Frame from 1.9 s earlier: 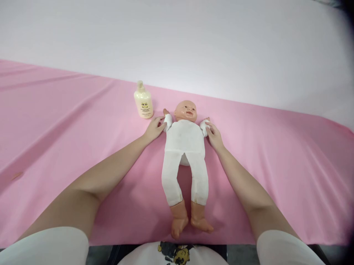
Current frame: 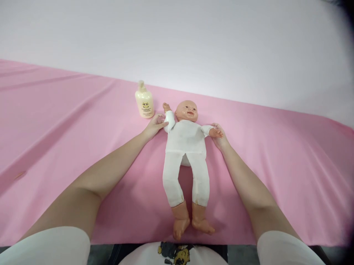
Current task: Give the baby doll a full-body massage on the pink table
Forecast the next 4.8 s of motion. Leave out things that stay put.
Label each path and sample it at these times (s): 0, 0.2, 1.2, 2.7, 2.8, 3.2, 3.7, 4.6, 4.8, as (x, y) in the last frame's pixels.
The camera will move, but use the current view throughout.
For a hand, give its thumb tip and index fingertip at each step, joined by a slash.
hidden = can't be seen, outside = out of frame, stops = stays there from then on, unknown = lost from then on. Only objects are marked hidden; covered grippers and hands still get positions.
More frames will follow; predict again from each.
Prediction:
left hand: (169, 123)/(164, 118) (170, 123)/(166, 119) (169, 122)/(168, 120) (168, 135)/(166, 131) (168, 135)/(167, 131) (169, 125)/(165, 117) (170, 124)/(169, 117) (171, 127)/(169, 117) (170, 128)/(170, 117)
right hand: (212, 127)/(212, 127) (210, 128)/(213, 123) (209, 127)/(212, 126) (206, 137)/(212, 137) (206, 138)/(211, 137) (208, 129)/(208, 124) (207, 127)/(205, 124) (205, 129)/(204, 123) (206, 130)/(206, 122)

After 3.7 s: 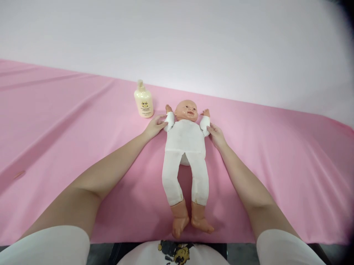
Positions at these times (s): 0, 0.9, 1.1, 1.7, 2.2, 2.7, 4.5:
left hand: (169, 123)/(168, 117) (170, 126)/(169, 116) (170, 127)/(169, 117) (170, 132)/(169, 128) (168, 120)/(168, 124) (170, 123)/(167, 126) unknown
right hand: (207, 126)/(205, 123) (205, 128)/(204, 122) (205, 129)/(205, 121) (205, 134)/(208, 132) (207, 126)/(206, 132) (204, 127)/(204, 132) (219, 147)/(218, 145)

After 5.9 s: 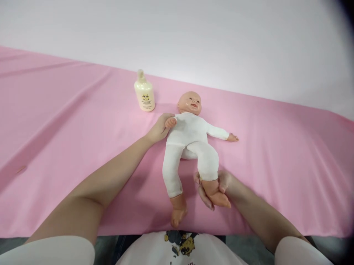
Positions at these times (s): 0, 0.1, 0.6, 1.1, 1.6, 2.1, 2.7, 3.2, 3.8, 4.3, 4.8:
left hand: (173, 126)/(175, 117) (176, 130)/(178, 121) (177, 128)/(177, 120) (171, 121)/(166, 112) (177, 130)/(182, 126) (168, 118)/(163, 111) (174, 129)/(181, 125) stops
right hand: (224, 189)/(200, 185) (223, 177)/(202, 179) (220, 184)/(201, 191) (244, 203)/(221, 207) (211, 162)/(199, 168) (236, 211)/(213, 210) (207, 158)/(196, 164) stops

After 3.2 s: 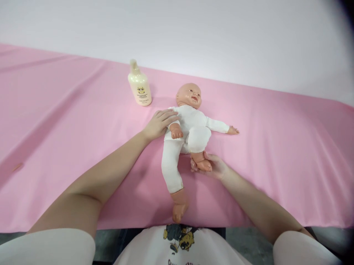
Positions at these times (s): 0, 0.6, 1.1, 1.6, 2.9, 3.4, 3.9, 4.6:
right hand: (203, 152)/(191, 158) (203, 153)/(192, 158) (203, 153)/(192, 159) (204, 153)/(191, 159) (209, 163)/(193, 163) (219, 186)/(203, 173) (217, 184)/(203, 171) (212, 178)/(201, 164)

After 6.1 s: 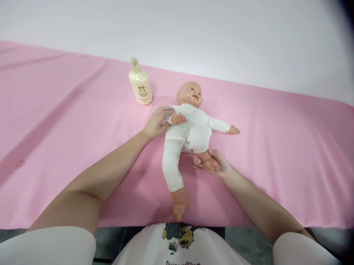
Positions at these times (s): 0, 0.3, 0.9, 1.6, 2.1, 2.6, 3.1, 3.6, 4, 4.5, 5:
left hand: (173, 121)/(174, 112) (158, 108)/(155, 97) (164, 112)/(164, 102) (172, 123)/(180, 116) (174, 127)/(180, 117) (169, 117)/(176, 112) (153, 105)/(153, 95) (172, 119)/(175, 109) (172, 122)/(181, 115) (173, 122)/(180, 115) (173, 122)/(179, 112)
right hand: (209, 152)/(193, 155) (221, 203)/(200, 198) (236, 188)/(212, 185) (208, 151)/(198, 152) (209, 154)/(196, 154) (217, 167)/(197, 164) (232, 203)/(207, 200) (237, 174)/(207, 170) (211, 149)/(206, 156) (208, 150)/(203, 153) (207, 160)/(196, 162)

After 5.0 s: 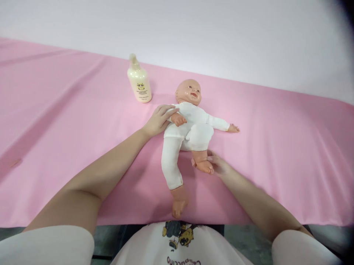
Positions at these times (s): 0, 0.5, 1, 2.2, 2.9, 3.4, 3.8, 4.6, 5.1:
left hand: (172, 120)/(178, 110) (165, 110)/(164, 98) (166, 111)/(166, 99) (172, 120)/(178, 110) (164, 109)/(161, 94) (169, 116)/(171, 103) (173, 121)/(181, 115) (171, 120)/(181, 114) (167, 113)/(166, 102)
right hand: (206, 159)/(195, 160) (207, 186)/(187, 176) (214, 195)/(191, 185) (200, 160)/(189, 156) (220, 197)/(194, 185) (215, 157)/(195, 157) (205, 147)/(197, 149) (205, 149)/(196, 153) (210, 157)/(196, 158)

